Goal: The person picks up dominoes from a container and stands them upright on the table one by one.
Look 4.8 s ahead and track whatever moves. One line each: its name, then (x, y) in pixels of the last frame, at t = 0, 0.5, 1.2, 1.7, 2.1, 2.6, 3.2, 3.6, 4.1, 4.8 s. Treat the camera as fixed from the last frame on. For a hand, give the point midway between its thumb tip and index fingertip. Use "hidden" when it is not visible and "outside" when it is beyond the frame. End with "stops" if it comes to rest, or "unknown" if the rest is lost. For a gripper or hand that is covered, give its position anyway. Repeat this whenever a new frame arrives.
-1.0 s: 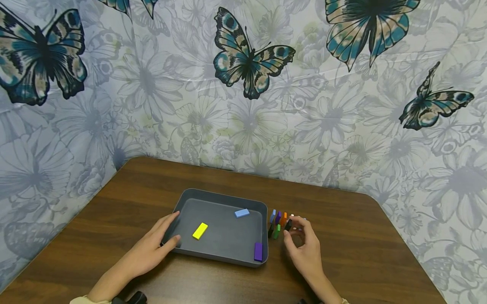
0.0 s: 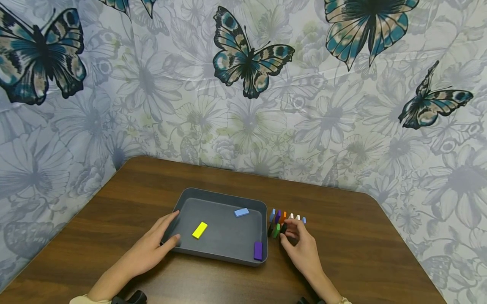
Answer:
right hand: (284, 231) (281, 233) (281, 232) (281, 231) (283, 228) (284, 226) (273, 227) (259, 231) (246, 241) (240, 244)

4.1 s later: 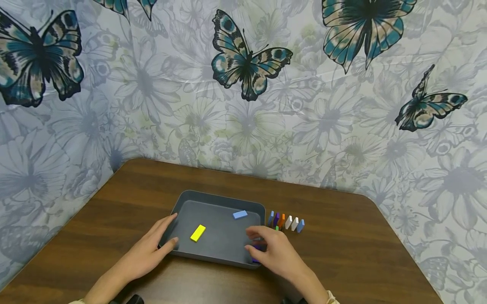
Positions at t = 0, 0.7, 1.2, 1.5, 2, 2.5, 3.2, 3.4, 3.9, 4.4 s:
purple domino: (256, 252) hidden hidden hidden hidden (247, 248) (245, 248) stops
right hand: (244, 243) (238, 247) (241, 251) (239, 251) (234, 249) (234, 246) (239, 249) (239, 247) (242, 254) (240, 253)

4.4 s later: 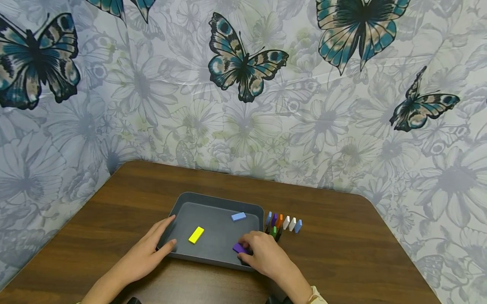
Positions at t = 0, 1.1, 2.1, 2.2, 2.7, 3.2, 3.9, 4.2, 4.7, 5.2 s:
purple domino: (240, 249) (239, 248) (236, 242) (235, 242) (236, 239) (245, 239) (259, 238) (263, 236) (272, 234) (281, 234)
right hand: (238, 254) (237, 252) (233, 248) (232, 247) (234, 244) (243, 243) (258, 240) (264, 238) (273, 236) (282, 236)

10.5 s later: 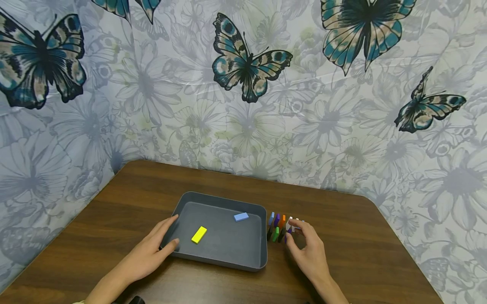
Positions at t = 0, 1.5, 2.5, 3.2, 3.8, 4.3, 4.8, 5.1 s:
right hand: (288, 231) (255, 220) (240, 214) (236, 217) (236, 221) (235, 224) stops

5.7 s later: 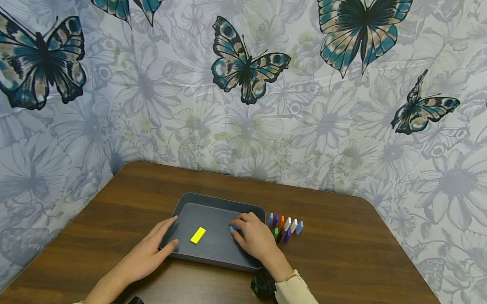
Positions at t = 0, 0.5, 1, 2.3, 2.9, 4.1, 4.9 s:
light blue domino: (234, 228) (232, 229) (232, 228) (234, 227) (243, 226) (256, 236) (270, 236)
right hand: (229, 230) (228, 232) (228, 229) (231, 229) (240, 230) (256, 241) (271, 238)

